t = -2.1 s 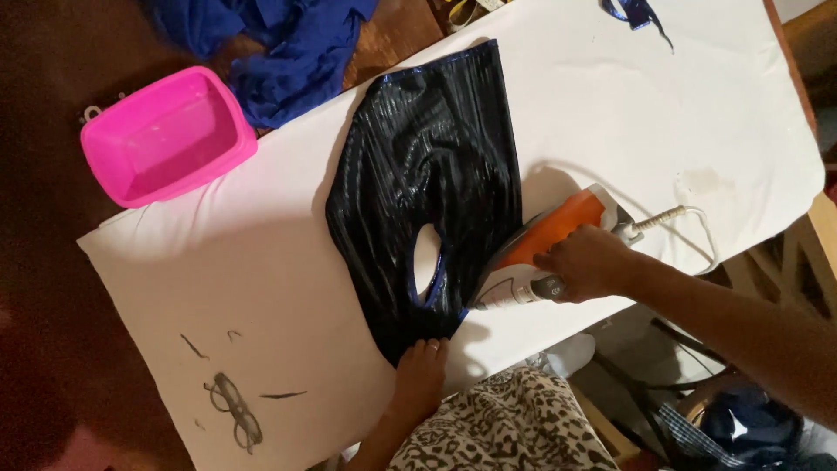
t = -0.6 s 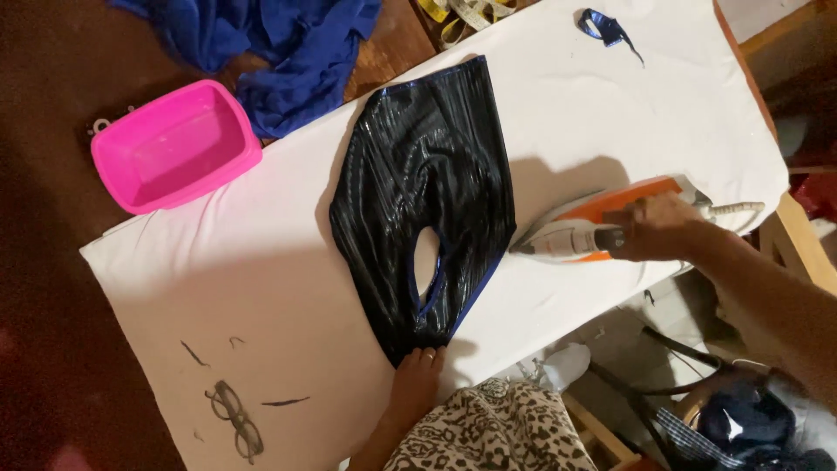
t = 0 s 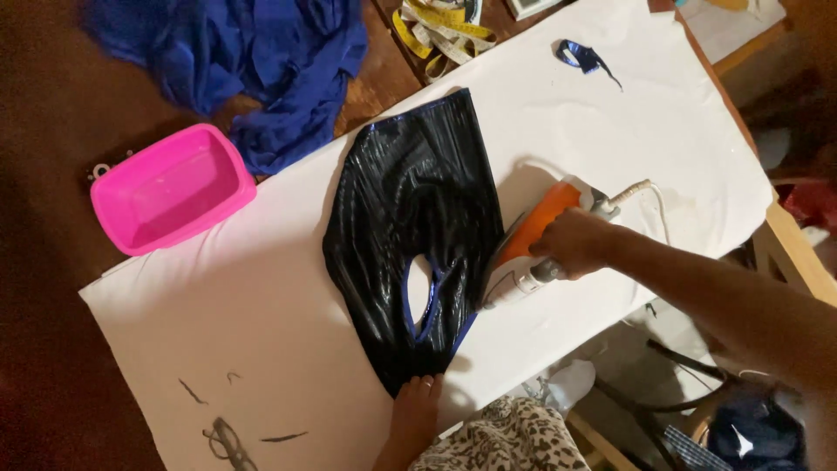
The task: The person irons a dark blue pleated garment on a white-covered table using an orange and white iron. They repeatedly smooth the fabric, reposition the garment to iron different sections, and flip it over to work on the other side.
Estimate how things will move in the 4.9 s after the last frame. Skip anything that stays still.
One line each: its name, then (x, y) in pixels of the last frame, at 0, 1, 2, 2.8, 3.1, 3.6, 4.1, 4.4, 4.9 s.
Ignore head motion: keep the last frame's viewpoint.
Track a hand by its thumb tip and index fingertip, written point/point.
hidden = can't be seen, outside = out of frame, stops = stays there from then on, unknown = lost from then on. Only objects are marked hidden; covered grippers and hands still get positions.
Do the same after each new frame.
dark blue pleated sleeveless top: (416, 229) (419, 219) (417, 224) (402, 230) (391, 180) (253, 229) (346, 232) stops
orange and white iron: (543, 246) (523, 327) (615, 235) (615, 235) (615, 235) (615, 235) (615, 235) (616, 217) (609, 323)
left hand: (429, 401)/(438, 372) (435, 405)/(440, 370) (407, 388)/(406, 385) (385, 304)/(369, 288) (287, 213)/(285, 199) outside (461, 374)/(454, 366) (458, 317)/(452, 328) (450, 282)/(466, 246)
right hand: (558, 263)/(539, 254) (538, 344)/(519, 336) (513, 303)/(518, 272) (488, 179)/(485, 167) (494, 67)/(491, 55) (519, 53)/(517, 50) (523, 255)/(511, 247) (621, 212)/(660, 197) (605, 321)/(616, 325)

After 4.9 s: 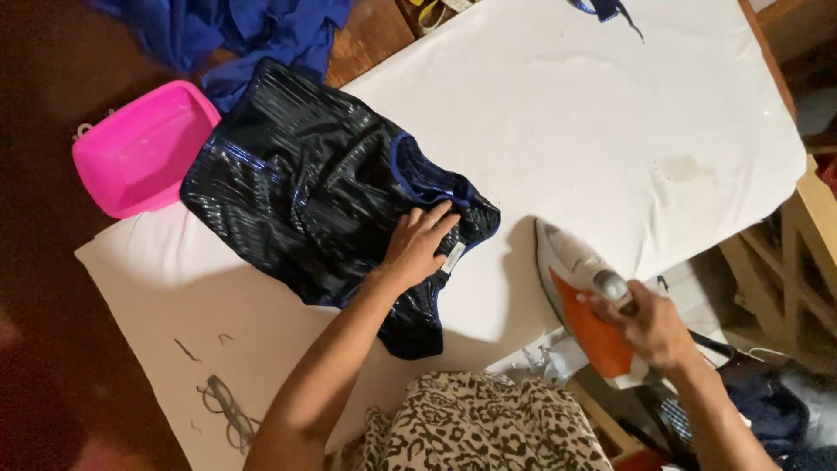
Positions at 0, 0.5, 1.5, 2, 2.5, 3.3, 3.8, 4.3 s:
orange and white iron: (595, 301) (509, 282) (495, 280) (511, 286) (506, 284) (492, 367) (454, 367) (450, 369)
left hand: (441, 252)/(458, 215) (450, 199)/(462, 181) (414, 208)/(423, 193) (409, 239)/(402, 237) (414, 330)/(404, 321) (421, 359)/(424, 356) (421, 371)/(417, 365) (371, 268)/(367, 269)
right hand: (595, 299)/(608, 303) (490, 305)/(516, 290) (490, 301)/(516, 280) (507, 303)/(532, 287) (503, 304)/(522, 287) (497, 383)/(515, 372) (453, 381)/(460, 356) (446, 367)/(471, 372)

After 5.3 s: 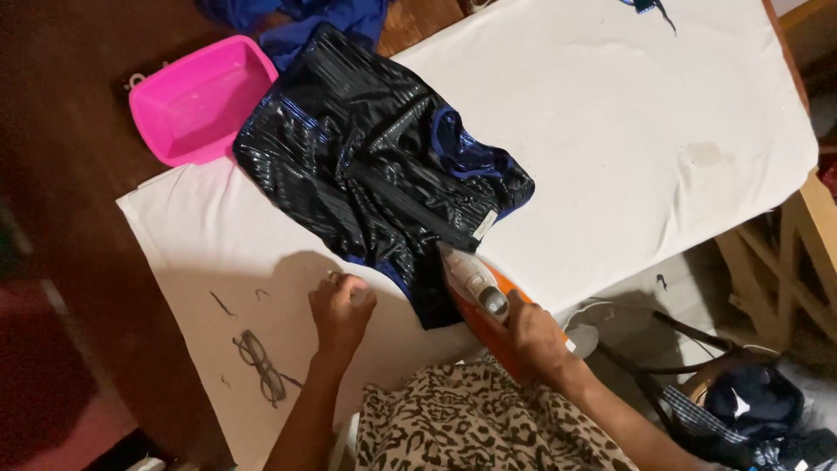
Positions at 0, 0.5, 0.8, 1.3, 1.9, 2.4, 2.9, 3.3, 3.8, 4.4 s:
orange and white iron: (494, 304) (494, 308) (500, 315) (542, 351) (523, 342) (507, 326) (516, 322) (542, 281) (545, 251) (539, 247)
left hand: (373, 291)/(365, 294) (375, 302)/(364, 307) (381, 309)/(369, 315) (406, 338)/(396, 340) (432, 321)/(424, 337) (433, 324)/(428, 332) (432, 323)/(428, 333) (435, 324)/(430, 336) stops
right hand: (475, 313)/(503, 327) (488, 330)/(508, 317) (495, 329)/(505, 323) (534, 379)/(551, 357) (527, 373)/(537, 370) (516, 344)/(519, 329) (523, 342)/(527, 325) (541, 300)/(560, 300) (535, 266)/(554, 244) (533, 263)/(543, 246)

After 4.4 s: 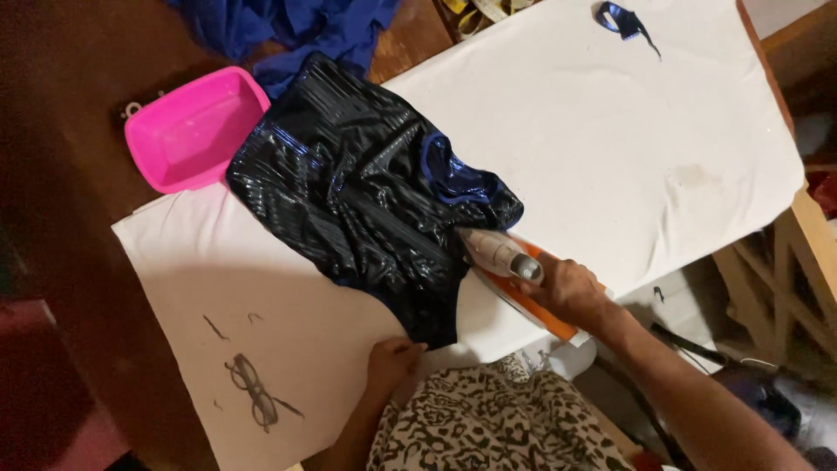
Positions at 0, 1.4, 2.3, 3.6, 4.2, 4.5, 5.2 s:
dark blue pleated sleeveless top: (369, 194) (375, 201) (354, 194) (313, 240) (308, 258) (386, 276) (412, 279)
orange and white iron: (526, 275) (645, 221) (634, 192) stops
left hand: (427, 347)/(419, 366) (426, 341)/(419, 343) (323, 197)/(304, 167) outside unknown
right hand: (521, 288)/(532, 271) (647, 221)/(663, 212) (413, 284)/(430, 227) (685, 270)/(670, 67) (598, 369)/(592, 329) (550, 308)/(547, 289) (566, 292)/(563, 272)

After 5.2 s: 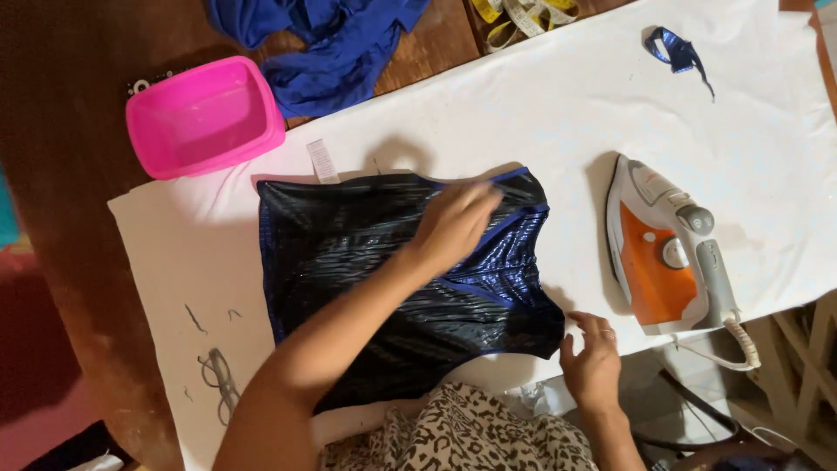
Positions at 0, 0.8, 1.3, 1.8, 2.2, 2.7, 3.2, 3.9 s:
dark blue pleated sleeveless top: (405, 298) (402, 275) stops
orange and white iron: (664, 249) (664, 249) (664, 249) (664, 249) (664, 249) (664, 249) (664, 249) (555, 332)
left hand: (488, 210)/(504, 195) (450, 318)/(447, 280) (439, 318)/(433, 284) (438, 312)/(432, 278) (437, 312)/(430, 279) (438, 311)/(431, 279) (443, 328)/(440, 286) (425, 328)/(415, 287)
right hand: (567, 337)/(566, 315) (498, 246)/(509, 220) (452, 281)/(449, 269) (445, 283)/(445, 276) (442, 275)/(448, 273) (446, 271)/(450, 267) (694, 260)/(730, 245) (577, 341)/(597, 335)

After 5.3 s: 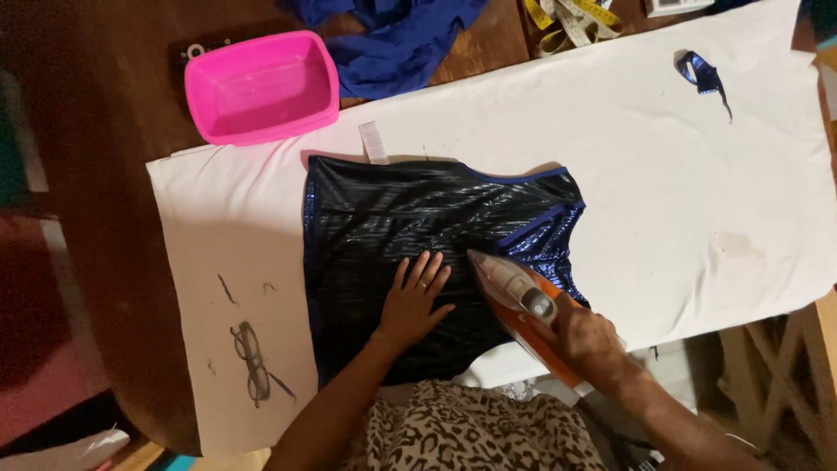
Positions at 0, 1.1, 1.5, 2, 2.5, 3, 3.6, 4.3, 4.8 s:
orange and white iron: (534, 311) (640, 405) (620, 383) (559, 271) (552, 268) (558, 275) (668, 271) (748, 292) (727, 304)
left hand: (454, 305)/(449, 265) (451, 348)/(457, 325) (452, 316)/(454, 288) (452, 252)/(444, 212) (445, 240)/(437, 206) (451, 296)/(450, 265) (473, 311)/(475, 274) (408, 299)/(405, 284) (322, 303)/(305, 294)
right hand: (524, 320)/(555, 319) (652, 413)/(680, 438) (626, 406)/(655, 399) (552, 303)/(580, 283) (544, 290)/(570, 274) (549, 295)/(571, 278) (671, 279)/(696, 262) (693, 306)/(715, 306) (629, 327)/(645, 336)

